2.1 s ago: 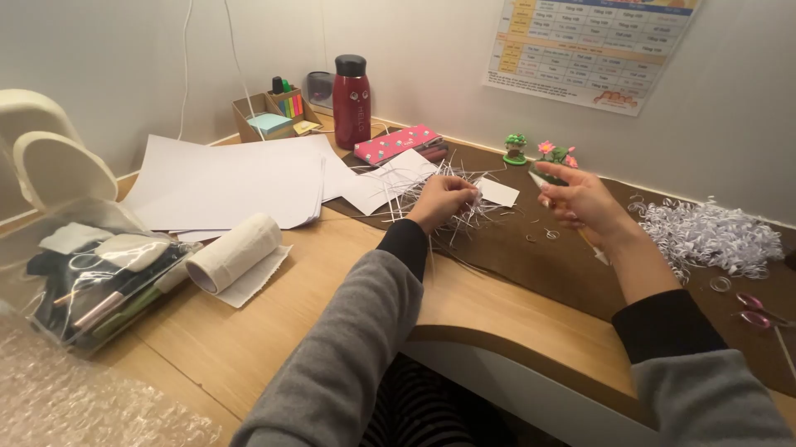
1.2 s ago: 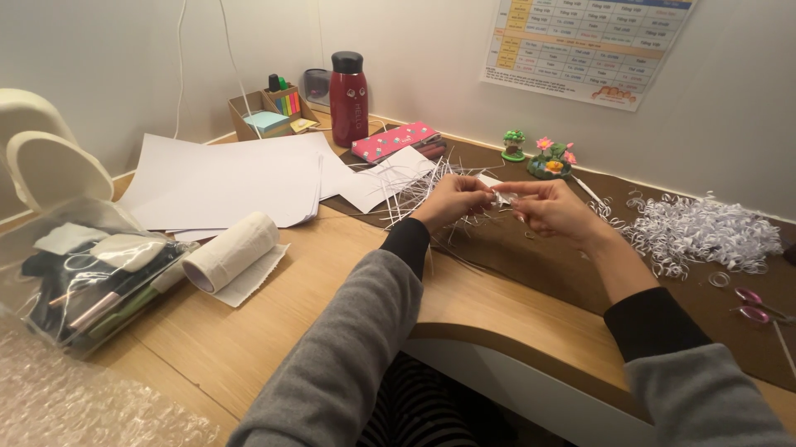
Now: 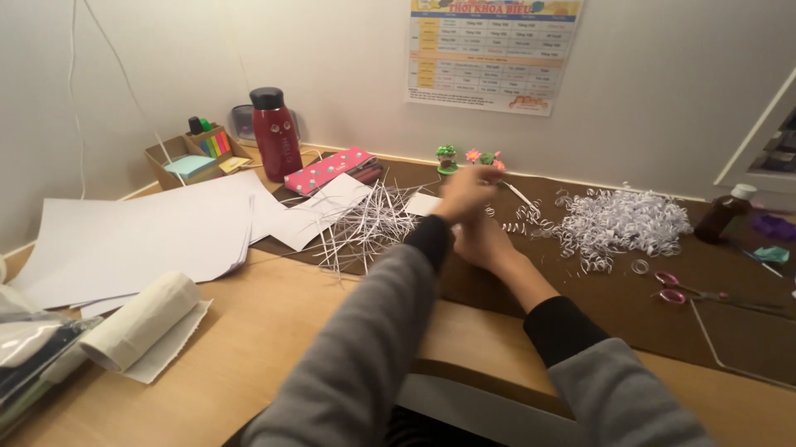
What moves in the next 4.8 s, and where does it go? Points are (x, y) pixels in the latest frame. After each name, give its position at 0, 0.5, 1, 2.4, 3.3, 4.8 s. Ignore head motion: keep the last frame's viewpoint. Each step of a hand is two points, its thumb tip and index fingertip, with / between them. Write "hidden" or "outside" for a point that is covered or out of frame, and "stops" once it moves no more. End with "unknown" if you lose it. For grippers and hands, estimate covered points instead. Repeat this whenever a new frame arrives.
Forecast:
yellow pencil-like tool with white tips: hidden (527, 196) (471, 201) (427, 226) (449, 234) (469, 228)
thin white paper strip: hidden hidden (360, 202) (403, 190) (413, 203) (411, 198)
left hand: (493, 190)/(504, 173) (343, 206)/(351, 199) (353, 201)/(358, 195) (388, 194)/(394, 167) (410, 209)/(412, 205) (404, 199)/(409, 198)
right hand: (447, 221)/(450, 217) (533, 207)/(529, 192) (473, 200)/(469, 194) (423, 206)/(410, 184) (424, 208)/(416, 192) (438, 202)/(429, 181)

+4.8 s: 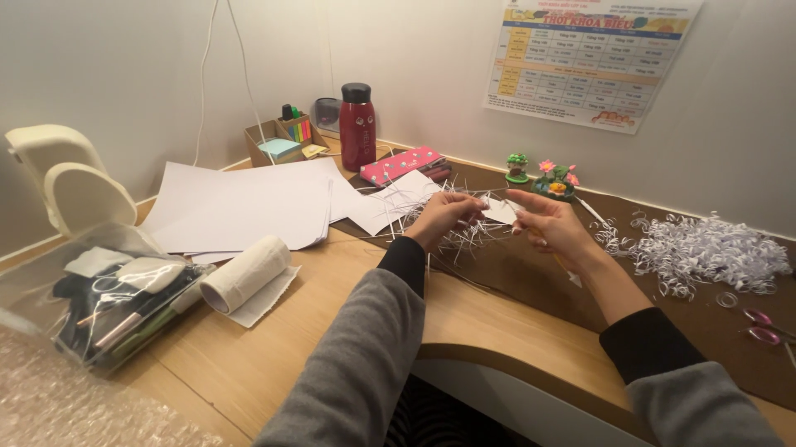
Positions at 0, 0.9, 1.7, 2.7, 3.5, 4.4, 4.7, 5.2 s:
yellow pencil-like tool with white tips: (547, 242) (554, 232) (546, 242) (559, 236) (546, 238) (551, 235) (576, 218) (546, 222)
thin white paper strip: (490, 205) (480, 201) (491, 209) (488, 204) (489, 198) (500, 215) (497, 213) (600, 192)
left hand: (483, 204)/(488, 205) (474, 204)/(476, 204) (485, 207)/(487, 205) (486, 209)/(486, 206) (485, 199)/(484, 207) (495, 211)/(498, 214) (493, 209)/(496, 212) (599, 189)/(600, 190)
right hand: (519, 212)/(511, 190) (531, 205)/(533, 176) (516, 219)/(507, 197) (537, 204)/(538, 188) (523, 203)/(515, 188) (517, 203)/(509, 184) (580, 174)/(587, 152) (517, 224)/(520, 214)

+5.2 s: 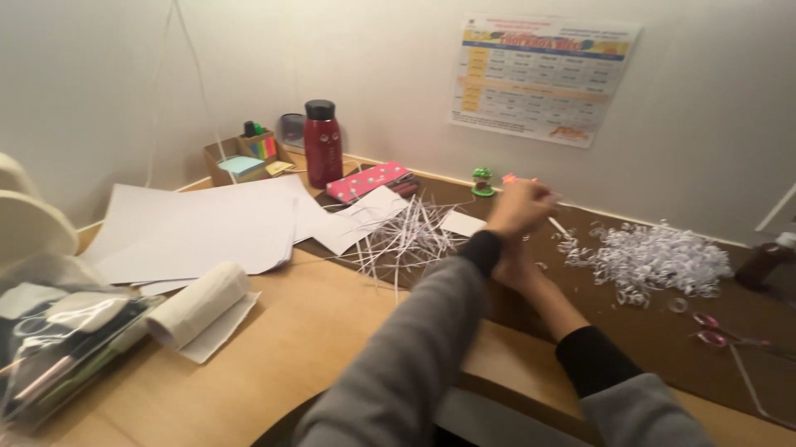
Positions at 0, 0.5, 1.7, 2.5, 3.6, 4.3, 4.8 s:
yellow pencil-like tool with white tips: (508, 233) (486, 237) (488, 234) (497, 266) (504, 255) (516, 243) (503, 269)
thin white paper strip: hidden hidden (410, 184) (446, 210) (473, 213) (478, 211) (456, 210)
left hand: (555, 201)/(557, 201) (439, 212)/(435, 206) (421, 181)/(419, 182) (445, 203)/(443, 198) (466, 228)/(469, 226) (463, 230)/(463, 230) (454, 213)/(453, 210)
right hand: (482, 236)/(485, 226) (483, 242)/(483, 227) (483, 238)/(483, 225) (466, 237)/(455, 226) (485, 214)/(479, 200) (502, 206)/(498, 187) (465, 237)/(456, 227)

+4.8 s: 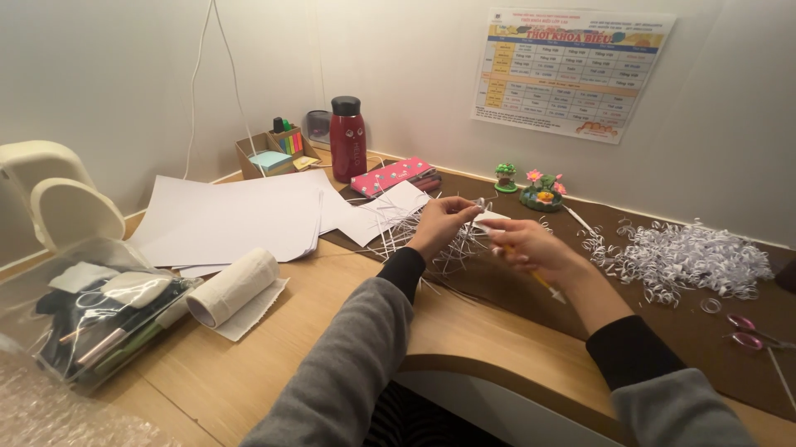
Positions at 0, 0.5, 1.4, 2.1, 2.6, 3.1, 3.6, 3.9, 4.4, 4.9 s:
yellow pencil-like tool with white tips: (529, 267) (530, 252) (549, 248) (516, 229) (531, 252) (538, 248) (547, 236) (535, 249) (604, 248) (548, 250)
thin white paper strip: (481, 206) (496, 214) (469, 222) (497, 225) (491, 222) (490, 220) (482, 226) (489, 225) (607, 225) hidden
left hand: (479, 210)/(478, 206) (486, 224)/(488, 222) (462, 217)/(464, 219) (488, 225)/(485, 228) (484, 221)/(489, 216) (483, 226)/(489, 228) (477, 225)/(482, 225) (480, 225)/(485, 224) (439, 221)/(454, 216) (437, 219)/(441, 220)
right hand: (490, 234)/(481, 224) (506, 213)/(501, 201) (528, 222)/(544, 198) (510, 227)/(503, 216) (499, 221)/(487, 206) (502, 217)/(491, 199) (526, 199)/(518, 179) (501, 231)/(484, 208) (624, 226)/(626, 226) (538, 209)/(532, 212)

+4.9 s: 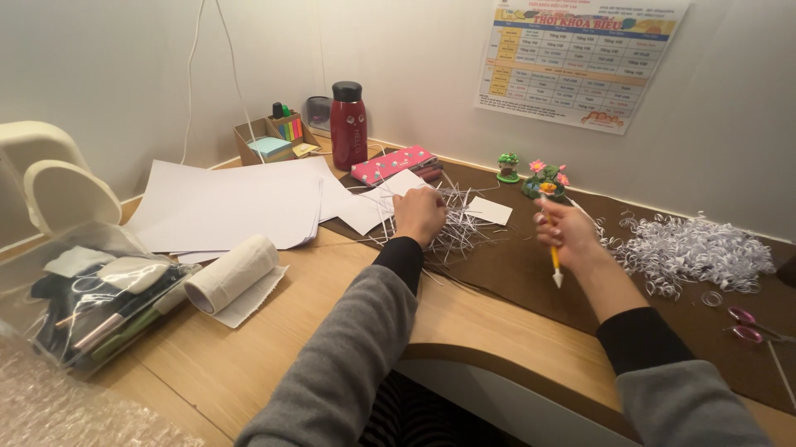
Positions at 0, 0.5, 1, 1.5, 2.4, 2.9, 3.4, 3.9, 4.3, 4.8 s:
yellow pencil-like tool with white tips: (551, 242) (540, 256) (539, 265) (541, 265) (532, 258) (531, 249) (525, 248) (538, 240) (533, 244) (549, 226)
thin white paper strip: hidden hidden hidden hidden (487, 213) (496, 196) (486, 196) (494, 201) stops
left hand: (440, 209)/(443, 210) (451, 218)/(451, 206) (444, 222)/(443, 219) (437, 195)/(435, 194) (482, 214)/(482, 211) (476, 204)/(472, 204) (481, 203)/(481, 199) (427, 192)/(431, 170) (491, 210)/(491, 211) (487, 209)/(487, 212)
right hand: (542, 200)/(535, 203) (521, 210)/(518, 211) (499, 227)/(498, 235) (499, 226)/(495, 238) (490, 214)/(494, 212) (514, 194)/(510, 200) (500, 210)/(497, 191) (523, 197)/(515, 187) (512, 203)/(503, 195) (548, 186)/(548, 170)

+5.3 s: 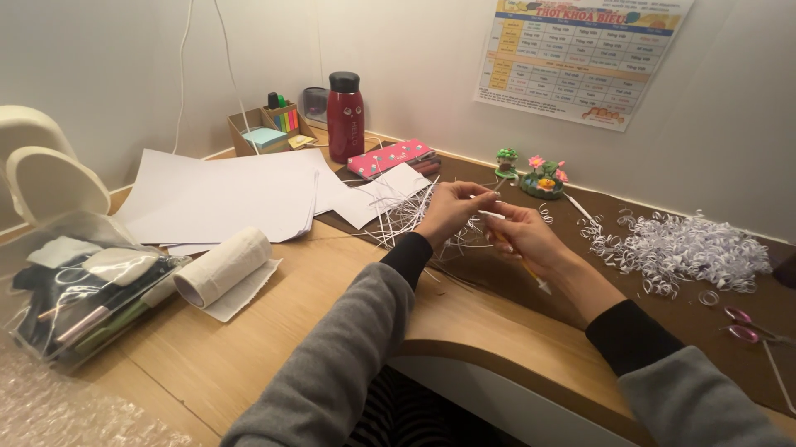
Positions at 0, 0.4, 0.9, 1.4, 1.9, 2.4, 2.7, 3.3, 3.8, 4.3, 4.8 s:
yellow pencil-like tool with white tips: (519, 257) (528, 243) (552, 224) (521, 226) (535, 239) (546, 235) (583, 223) (538, 240) (545, 240) (543, 239) hidden
thin white paper strip: (495, 191) (495, 214) (475, 203) (499, 215) (498, 212) (499, 207) (485, 228) (491, 223) (495, 220) (497, 219) hidden
left hand: (497, 196)/(495, 194) (489, 213)/(487, 216) (467, 204)/(463, 205) (492, 211)/(485, 215) (493, 207)/(498, 203) (487, 215)/(492, 220) (486, 223)/(489, 230) (488, 220)/(491, 224) (483, 220)/(485, 226) (486, 222)/(492, 226) (471, 215)/(480, 216)
right hand: (485, 217)/(476, 200) (506, 208)/(499, 196) (546, 207)/(545, 187) (518, 212)/(505, 204) (510, 207)/(494, 196) (523, 202)/(512, 188) (583, 177)/(581, 162) (508, 224)/(493, 207) (514, 219)/(500, 202) (511, 217)/(496, 202) (634, 229)/(653, 209)

